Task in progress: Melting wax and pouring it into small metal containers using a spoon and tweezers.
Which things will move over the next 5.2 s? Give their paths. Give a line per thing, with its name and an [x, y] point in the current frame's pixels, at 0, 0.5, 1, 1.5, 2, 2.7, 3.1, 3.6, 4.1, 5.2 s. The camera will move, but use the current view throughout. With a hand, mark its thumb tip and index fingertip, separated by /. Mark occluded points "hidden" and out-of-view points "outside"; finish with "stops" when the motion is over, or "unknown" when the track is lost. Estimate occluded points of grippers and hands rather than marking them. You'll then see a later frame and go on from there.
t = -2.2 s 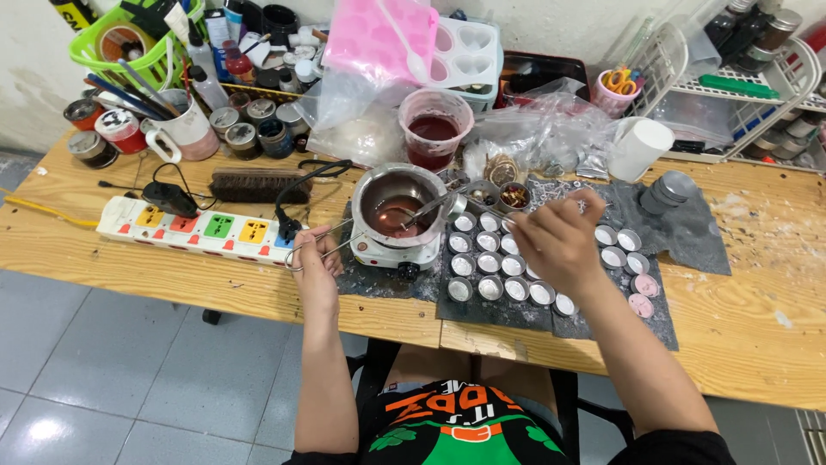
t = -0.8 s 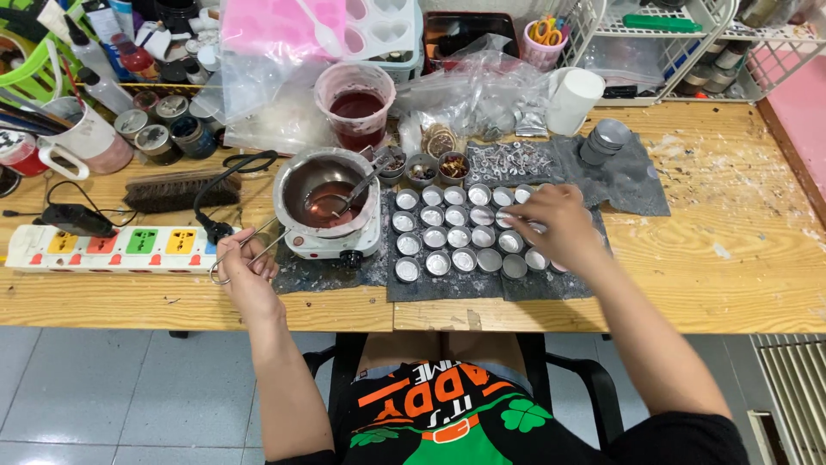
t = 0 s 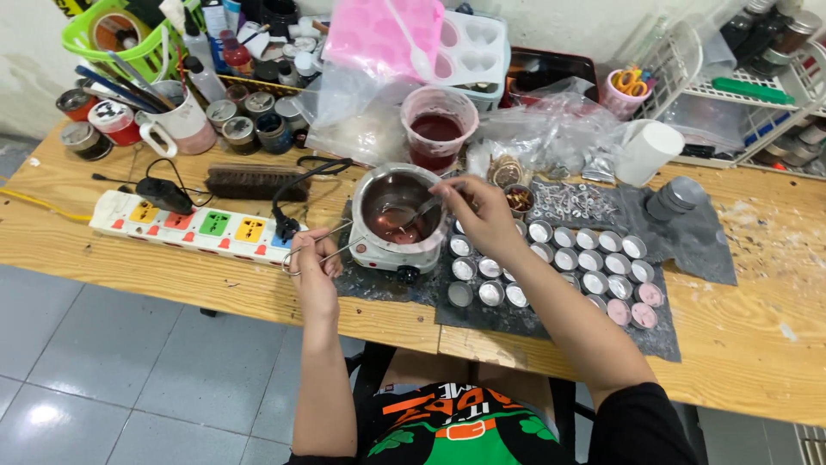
metal spoon: [425, 208] [426, 198] [427, 187] [421, 210] [416, 209] [425, 201] [431, 198] [427, 208] [435, 207] [438, 188]
left hand: [308, 238]/[327, 235] [306, 233]/[325, 231] [308, 222]/[327, 222] [312, 238]/[324, 235] [330, 260]/[290, 223] [357, 257]/[338, 234] [360, 254]/[337, 236] [368, 249]/[348, 232] stops
right hand: [444, 194]/[436, 184] [445, 205]/[442, 199] [440, 199]/[437, 193] [437, 214]/[431, 207] [439, 222]/[434, 211] [445, 208]/[439, 202] [452, 200]/[448, 195] [448, 206]/[441, 202] [454, 199]/[448, 200] [467, 184]/[457, 182]

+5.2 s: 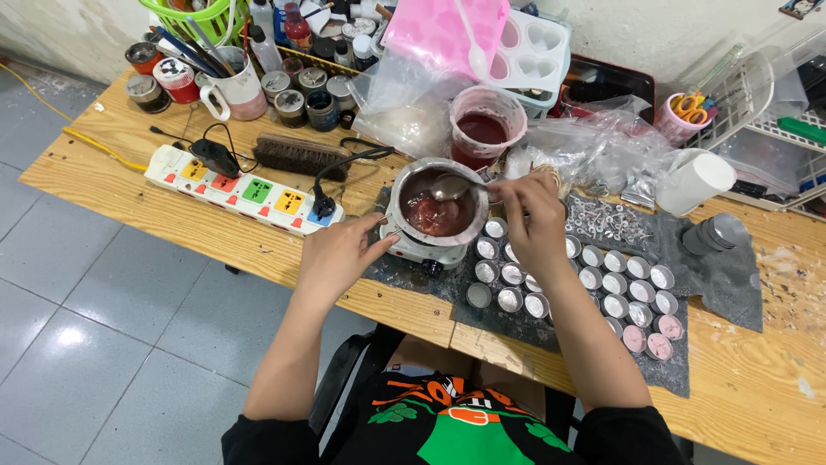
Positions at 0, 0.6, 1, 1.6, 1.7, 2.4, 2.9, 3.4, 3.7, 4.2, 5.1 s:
metal spoon: [471, 187] [473, 200] [461, 207] [468, 194] [468, 196] [456, 195] [451, 200] [462, 197] [464, 196] [463, 186] [464, 201]
right hand: [503, 190]/[492, 186] [506, 189]/[492, 190] [478, 216]/[475, 210] [484, 210]/[483, 202] [482, 210]/[481, 203] [474, 196]/[472, 197] [467, 194]/[464, 196] [481, 187]/[478, 191] [491, 177]/[482, 185] [479, 195]/[476, 191] [481, 217]/[478, 210]

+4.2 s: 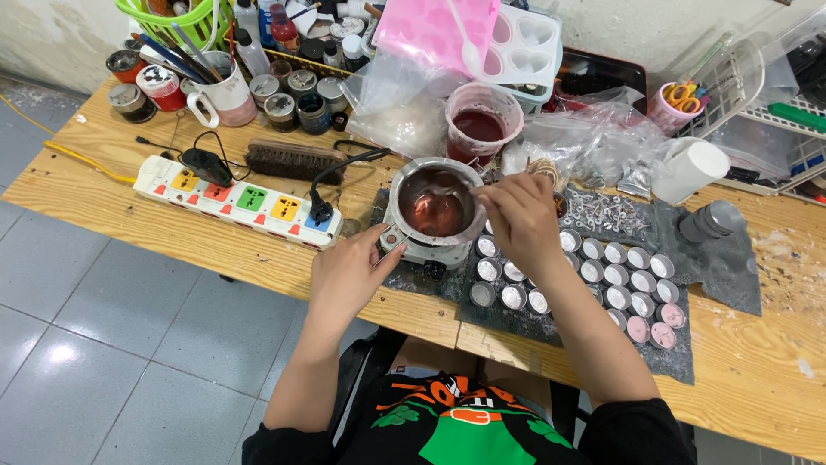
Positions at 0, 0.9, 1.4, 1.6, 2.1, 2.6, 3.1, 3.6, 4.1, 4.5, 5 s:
metal spoon: [466, 189] [467, 204] [458, 197] [460, 200] [477, 196] [471, 216] [476, 223] [481, 228] [479, 235] [482, 236] [485, 228]
right hand: [482, 197]/[480, 193] [485, 219]/[481, 212] [480, 211]/[474, 203] [478, 211]/[474, 205] [493, 211]/[489, 204] [492, 205]/[484, 207] [520, 200]/[505, 206] [526, 225]/[511, 225] [526, 253]/[517, 251] [529, 265]/[520, 259] [541, 234]/[519, 236]

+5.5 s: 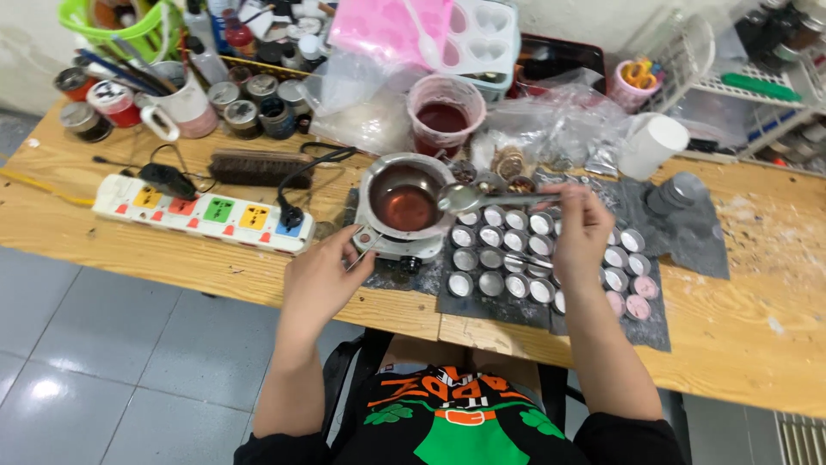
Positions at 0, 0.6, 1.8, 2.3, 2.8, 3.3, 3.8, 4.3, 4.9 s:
metal spoon: [497, 199] [655, 191] [466, 198] [452, 203] stops
metal tweezers: [529, 260] [529, 260] [529, 260] [549, 257] [694, 247] [720, 278] [719, 268] [440, 181] [559, 199]
pink wax tealight: [644, 287] [644, 287] [644, 287] [644, 287] [644, 287] [654, 289] [630, 251] [430, 199] [433, 194]
left hand: [373, 256]/[360, 226] [415, 285]/[403, 250] [498, 267]/[500, 242] [513, 250]/[509, 230] [522, 238]/[525, 230] [525, 237]/[529, 232] [518, 245]/[531, 245] [508, 261]/[523, 256] [435, 282]/[450, 301]
right hand: [567, 189]/[547, 193] [676, 200]/[667, 197] [513, 192]/[507, 177] [543, 268]/[548, 257] [678, 242]/[680, 238] [718, 263]/[726, 271] [722, 250]/[729, 249] [431, 177]/[433, 165] [535, 208]/[542, 195]

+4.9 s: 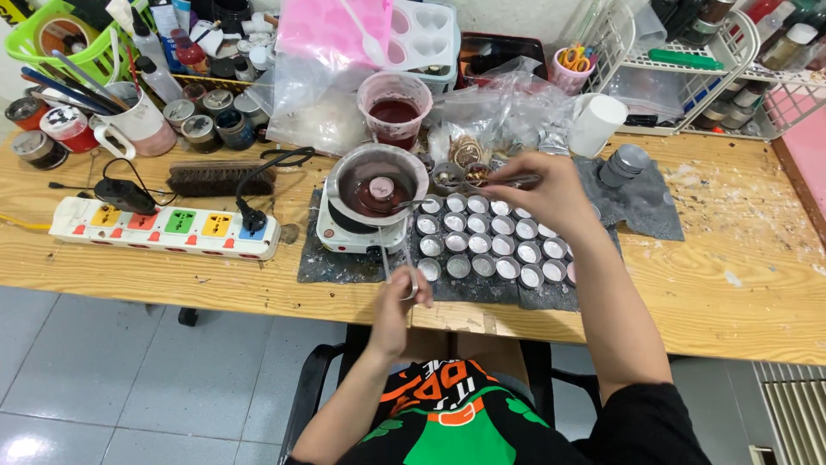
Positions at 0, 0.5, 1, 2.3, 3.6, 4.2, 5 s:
metal spoon: [410, 203] [410, 203] [371, 219] [407, 185] [382, 177] [388, 179] [385, 173]
metal tweezers: [506, 181] [510, 217] stops
pink wax tealight: [381, 187] [381, 187] [381, 187] [381, 187] hidden [370, 191] [363, 182]
left hand: [403, 277]/[419, 294] [301, 252]/[321, 268] [277, 205]/[295, 204] [268, 216]/[287, 219] [272, 221]/[287, 223] stops
right hand: [487, 193]/[492, 180] [513, 224]/[517, 216] [370, 231]/[363, 193] [424, 159]/[413, 169] [401, 182]/[391, 176] [404, 180]/[402, 177] [407, 177]/[400, 172]

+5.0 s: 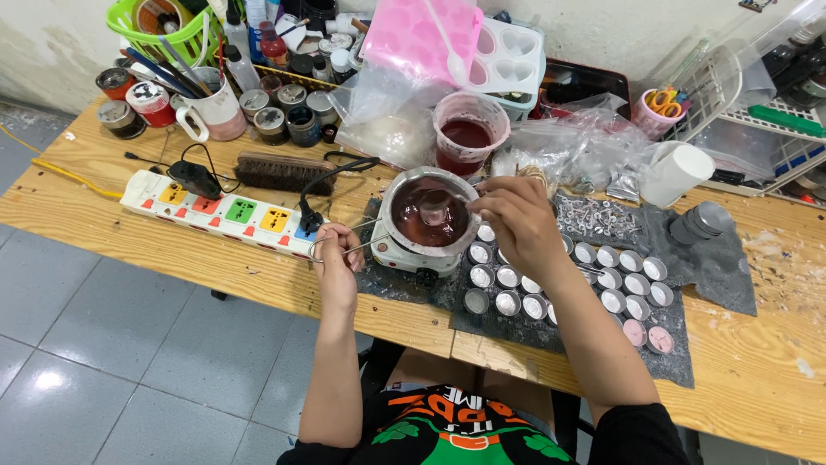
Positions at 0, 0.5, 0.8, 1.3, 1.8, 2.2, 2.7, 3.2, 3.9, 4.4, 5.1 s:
metal spoon: [454, 203] [449, 206] [455, 213] [449, 204] [468, 187] [440, 200] [452, 211] [443, 199] [450, 204] [448, 219] [444, 221]
pink wax tealight: [434, 213] [425, 224] [426, 221] [430, 217] [414, 227] stops
right hand: [478, 213]/[472, 206] [467, 220]/[463, 213] [472, 228]/[463, 221] [468, 223]/[461, 216] [488, 206]/[484, 199] [460, 207]/[454, 199] [492, 215]/[465, 210] [483, 210]/[457, 202] [486, 218]/[461, 205] [471, 224]/[464, 210] [467, 222]/[455, 214]

